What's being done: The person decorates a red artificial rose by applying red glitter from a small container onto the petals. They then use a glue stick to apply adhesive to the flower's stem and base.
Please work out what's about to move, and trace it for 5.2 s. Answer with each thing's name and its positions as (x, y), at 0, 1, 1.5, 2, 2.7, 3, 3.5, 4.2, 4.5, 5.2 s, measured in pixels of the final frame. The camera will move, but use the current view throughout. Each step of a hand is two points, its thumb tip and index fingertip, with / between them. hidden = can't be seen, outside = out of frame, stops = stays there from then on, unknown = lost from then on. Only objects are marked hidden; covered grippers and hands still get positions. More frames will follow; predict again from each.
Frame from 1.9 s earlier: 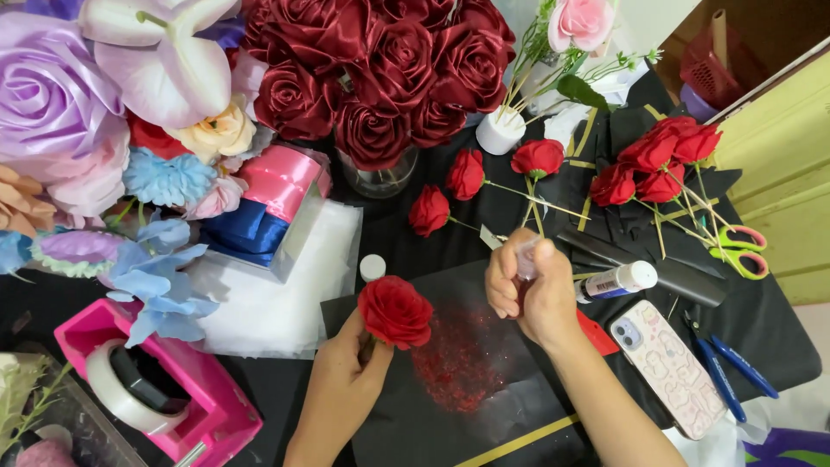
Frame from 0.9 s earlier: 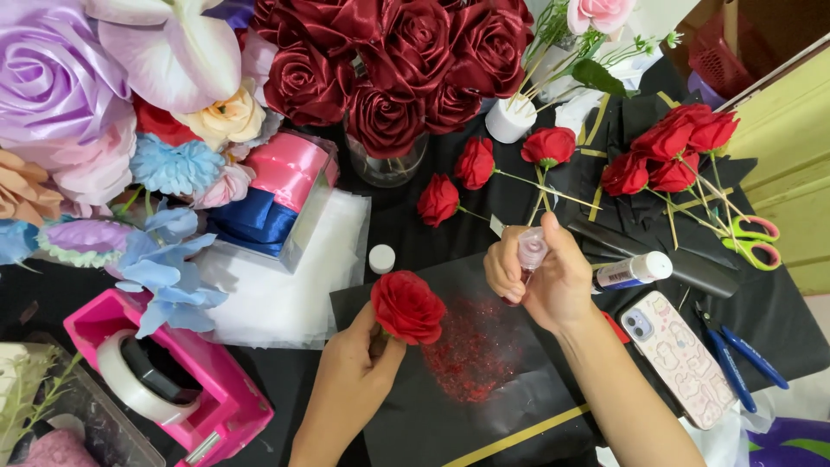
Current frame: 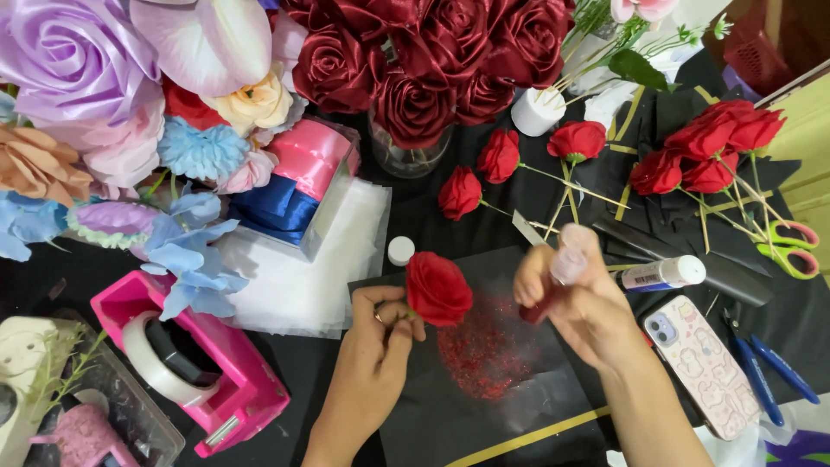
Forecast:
red artificial rose with green stem: (438, 289) (472, 318) (476, 334) (474, 337) (475, 339) (475, 341) (477, 344) stops
small flip-top bottle of red glitter: (551, 285) (584, 339) (576, 334) (565, 333) (562, 340) (566, 340) (561, 339) (564, 337) (566, 335) (571, 336)
left hand: (404, 323)/(406, 302) (436, 333)/(442, 329) (439, 338)/(447, 335) (437, 338)/(445, 338) stops
right hand: (560, 313)/(563, 257) (583, 353)/(588, 326) (580, 349)/(589, 307) (565, 345)/(570, 311) (560, 349)/(566, 319) (565, 349)/(570, 319) (558, 348)/(564, 320) (560, 344)/(566, 317) (561, 344)/(569, 316) (572, 343)/(576, 315)

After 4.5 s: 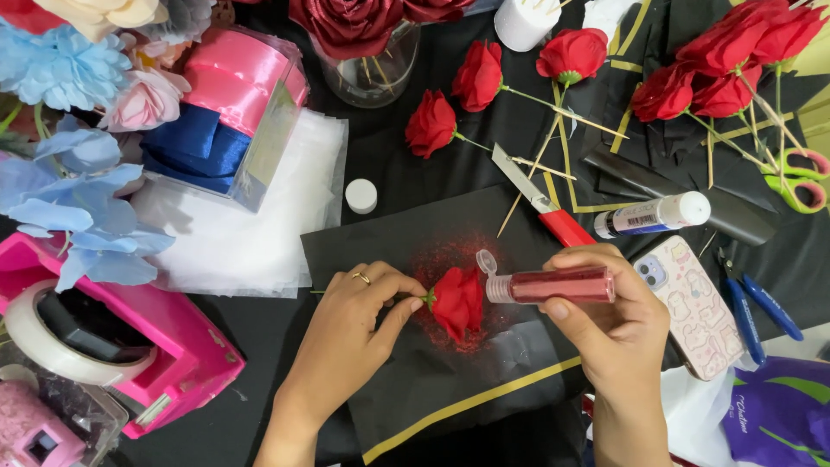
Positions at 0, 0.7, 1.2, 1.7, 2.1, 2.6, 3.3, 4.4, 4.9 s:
red artificial rose with green stem: (455, 302) (453, 302) (451, 302) (450, 301) (451, 304) (450, 303) (451, 304) (453, 299) (446, 287)
small flip-top bottle of red glitter: (552, 287) (558, 287) (557, 296) (558, 291) (556, 292) (560, 297) (558, 291) (558, 299) (557, 309)
right hand: (547, 297)/(558, 265) (559, 296)/(566, 264) (555, 306)/(565, 273) (557, 301)/(564, 267) (555, 302)/(563, 269) (563, 308)/(568, 272) (556, 302)/(563, 267) (554, 309)/(564, 277) (554, 321)/(563, 287)

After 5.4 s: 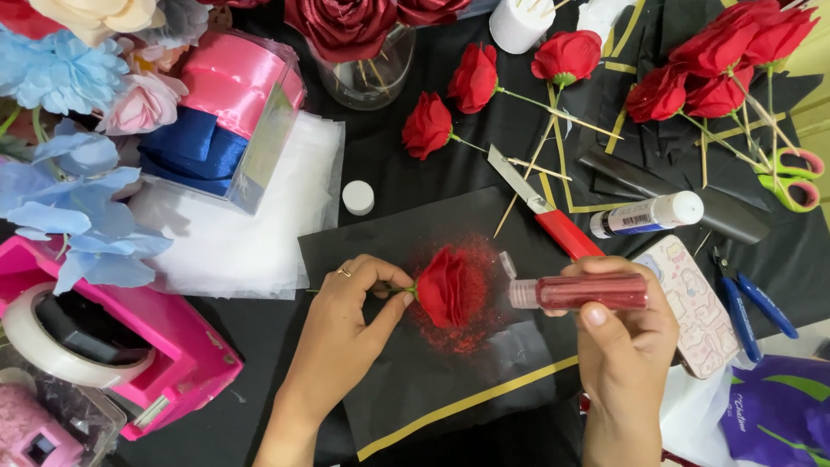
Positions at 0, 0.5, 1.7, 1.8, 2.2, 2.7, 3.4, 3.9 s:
small flip-top bottle of red glitter: (580, 292) (549, 304) (544, 310) (551, 301) stops
right hand: (587, 305)/(590, 268) (544, 313)/(559, 280) (544, 322)/(552, 288) (553, 314)/(561, 279) (551, 312)/(559, 279) (554, 319)/(563, 285) (564, 315)/(569, 279) (563, 316)/(569, 278)

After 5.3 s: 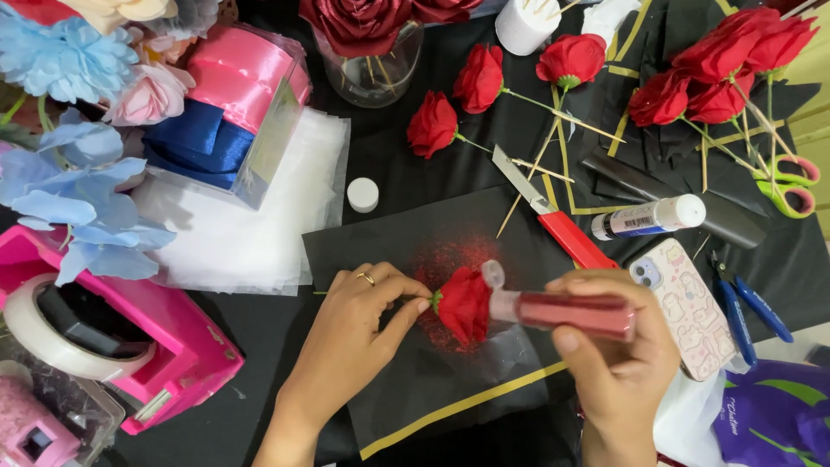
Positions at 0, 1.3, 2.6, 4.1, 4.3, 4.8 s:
red artificial rose with green stem: (463, 305) (464, 312) (464, 312) (451, 279) stops
left hand: (423, 300)/(430, 303) (427, 304)/(434, 309) (425, 303)/(431, 313) (411, 281)/(420, 293) stops
right hand: (560, 327)/(575, 290) (550, 312)/(563, 277) (559, 328)/(571, 290) (558, 338)/(569, 300) (559, 332)/(571, 298) (565, 309)/(576, 276)

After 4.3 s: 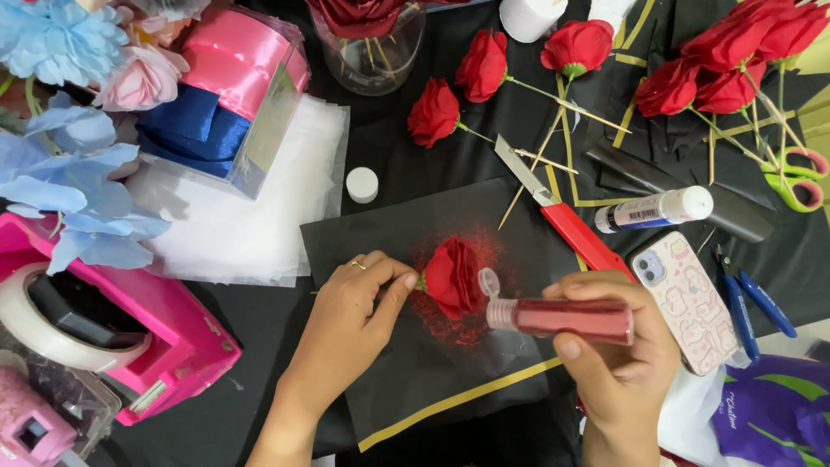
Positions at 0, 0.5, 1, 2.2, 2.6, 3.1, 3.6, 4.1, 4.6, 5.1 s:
small flip-top bottle of red glitter: (562, 318) (566, 295) (560, 305) (569, 297) (570, 300) (570, 299) (570, 297) (551, 305) (581, 290) (564, 299)
left hand: (409, 279)/(419, 291) (408, 278)/(416, 296) (410, 281)/(417, 297) (414, 285)/(424, 289) (416, 286)/(424, 285) stops
right hand: (562, 331)/(574, 296) (568, 309)/(580, 274) (564, 316)/(574, 281) (570, 309)/(582, 273) (570, 310)/(583, 276) (574, 311)/(584, 273) (574, 310)/(584, 274) (550, 318)/(561, 281) (596, 305)/(589, 274) (586, 311)/(593, 303)

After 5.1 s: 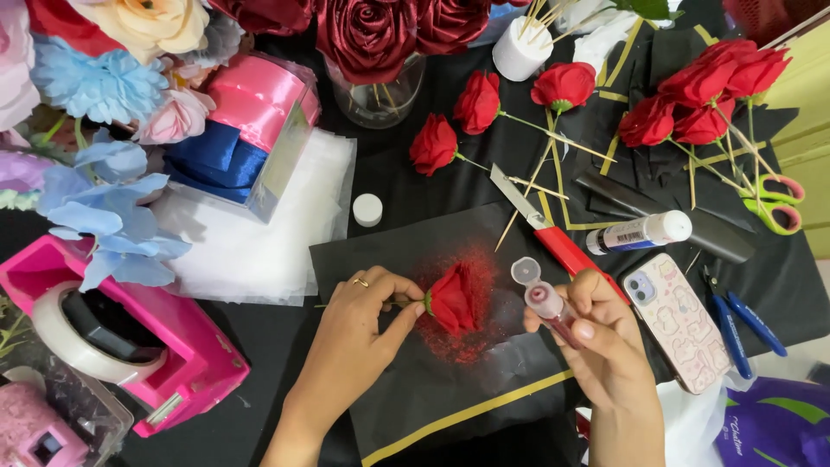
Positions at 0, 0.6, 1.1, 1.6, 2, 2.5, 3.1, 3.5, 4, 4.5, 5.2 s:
red artificial rose with green stem: (453, 298) (453, 298) (452, 300) (453, 302) (456, 303) (459, 302) (459, 274) (464, 281) (456, 292) (490, 285) (470, 299)
small flip-top bottle of red glitter: (555, 313) (557, 313) (570, 300) (584, 294) (469, 186) (431, 176) stops
left hand: (419, 307)/(422, 306) (419, 306)/(422, 307) (419, 307)/(422, 306) (417, 309)/(421, 308) (420, 309)/(424, 309) (420, 310)/(428, 302) (404, 294)/(417, 267) (407, 284)/(421, 249) (411, 289)/(434, 261) (355, 319)/(348, 300) (353, 297)/(358, 275)
right hand: (576, 324)/(583, 318) (562, 326)/(558, 260) (551, 314)/(563, 277) (589, 294)/(596, 250) (461, 199)/(473, 168) (422, 197)/(427, 156) (577, 266)/(568, 245) (522, 309)/(518, 287) (437, 294)/(430, 288) (477, 286)/(473, 283) (491, 308)/(490, 304)

